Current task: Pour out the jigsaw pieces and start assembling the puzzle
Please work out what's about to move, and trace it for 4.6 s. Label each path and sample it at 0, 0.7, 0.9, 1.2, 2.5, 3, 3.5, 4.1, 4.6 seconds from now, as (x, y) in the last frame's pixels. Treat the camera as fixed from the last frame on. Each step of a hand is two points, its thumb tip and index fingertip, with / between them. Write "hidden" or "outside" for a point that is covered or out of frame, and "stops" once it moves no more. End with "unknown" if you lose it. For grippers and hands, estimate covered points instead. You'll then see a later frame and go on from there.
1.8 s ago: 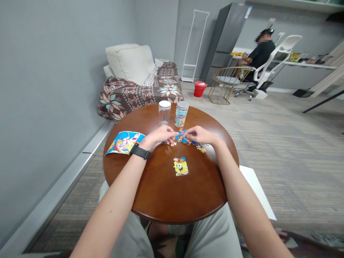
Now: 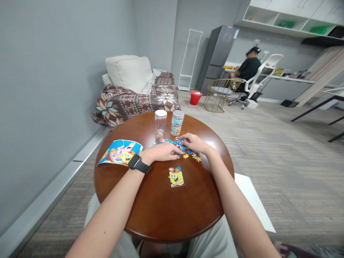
left hand: (177, 157)/(184, 157) (180, 159)/(186, 157) (182, 161)/(182, 164) (174, 149)/(174, 149) (165, 142)/(165, 142) (164, 141)/(164, 142) (162, 140)/(161, 141) (162, 140)/(162, 143) (161, 141)/(163, 144)
right hand: (182, 142)/(178, 139) (199, 136)/(194, 135) (200, 136)/(197, 139) (199, 136)/(195, 138) (196, 147)/(196, 145) (203, 141)/(202, 140) (202, 138)/(196, 137) (201, 143)/(193, 139) (199, 142)/(192, 139)

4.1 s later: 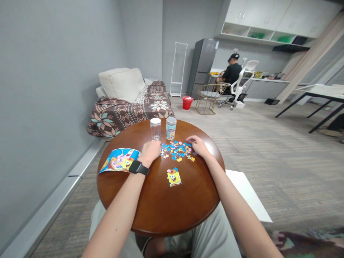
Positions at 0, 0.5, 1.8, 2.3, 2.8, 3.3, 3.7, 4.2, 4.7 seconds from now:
right hand: (194, 145)/(186, 142) (192, 144)/(186, 141) (178, 148)/(175, 148) (179, 147)/(175, 148) (181, 147)/(176, 148) (190, 143)/(186, 142) stops

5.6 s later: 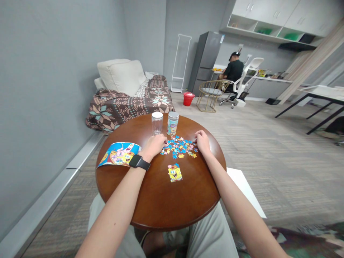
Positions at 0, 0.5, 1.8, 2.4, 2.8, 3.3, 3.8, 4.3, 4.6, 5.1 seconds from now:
pink and white jigsaw piece: (166, 142) (166, 142) (174, 138) (169, 137) (166, 133) (167, 137) (162, 141) (152, 145) hidden hidden
left hand: (165, 145)/(166, 145) (164, 144)/(166, 145) (174, 138)/(171, 139) (171, 135)/(169, 136) (166, 130)/(164, 132) (166, 136)/(165, 135) (160, 142)/(162, 142) (149, 144)/(152, 144) (154, 146)/(157, 147) (154, 141)/(157, 144)
right hand: (198, 136)/(196, 136) (199, 136)/(197, 135) (188, 139)/(186, 138) stops

